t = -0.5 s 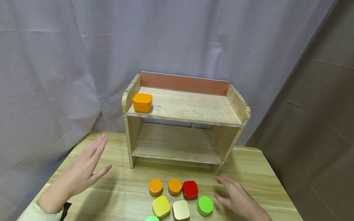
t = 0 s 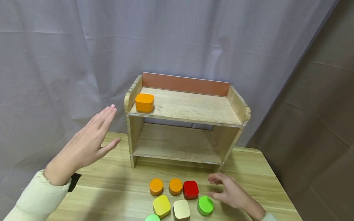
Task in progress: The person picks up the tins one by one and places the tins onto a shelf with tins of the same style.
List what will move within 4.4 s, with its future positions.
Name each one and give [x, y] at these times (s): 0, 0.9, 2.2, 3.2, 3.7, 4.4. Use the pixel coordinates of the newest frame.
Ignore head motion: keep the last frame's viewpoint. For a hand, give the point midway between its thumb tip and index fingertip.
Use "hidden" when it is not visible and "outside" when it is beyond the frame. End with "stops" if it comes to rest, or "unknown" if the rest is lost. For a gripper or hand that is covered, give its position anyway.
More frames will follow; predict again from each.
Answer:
red square tin: [191, 190] [191, 190] [190, 189] [198, 189] [199, 186] [195, 168]
left hand: [125, 125] [136, 101] [138, 105] unknown
right hand: [212, 186] [205, 185] [197, 188] [206, 188] [208, 186] [204, 167]

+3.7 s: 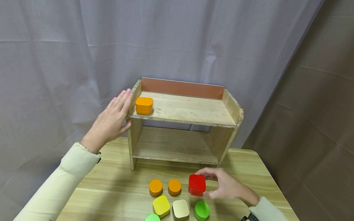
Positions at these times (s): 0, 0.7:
red square tin: [197, 185] [192, 166]
right hand: [205, 184] [201, 165]

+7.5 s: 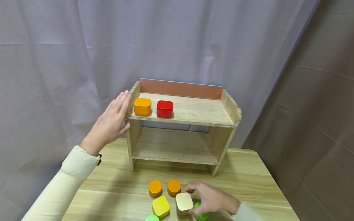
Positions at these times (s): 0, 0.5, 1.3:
gold square tin: [184, 203] [189, 193] [194, 168]
right hand: [191, 202] [196, 193] [201, 167]

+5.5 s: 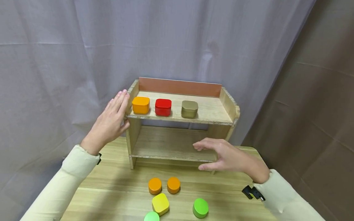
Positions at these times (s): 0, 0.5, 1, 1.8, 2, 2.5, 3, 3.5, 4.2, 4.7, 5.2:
yellow square tin: [160, 204] [160, 204] [160, 204] [160, 204] [160, 203] [161, 203] [164, 199] [169, 190] [177, 176] [185, 167] [201, 154]
right hand: [202, 156] [189, 177] [175, 191] [167, 200] [167, 200] [168, 201] [171, 197] [176, 189] [186, 176] [194, 167] [209, 154]

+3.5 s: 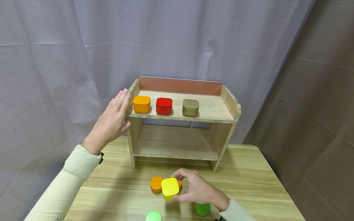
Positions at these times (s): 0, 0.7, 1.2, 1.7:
yellow square tin: [170, 188] [179, 175] [187, 166] [202, 152]
right hand: [178, 188] [187, 174] [196, 165] [210, 152]

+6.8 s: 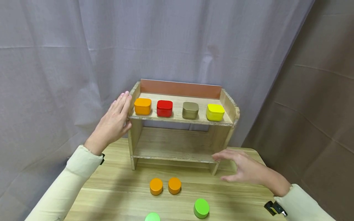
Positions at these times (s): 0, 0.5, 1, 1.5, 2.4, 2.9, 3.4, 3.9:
green round tin: [201, 208] [201, 208] [201, 208] [202, 208] [193, 197] [181, 187] [167, 175] [156, 166]
right hand: [221, 167] [215, 193] [208, 206] [207, 208] [199, 197] [188, 188] [174, 175] [163, 166]

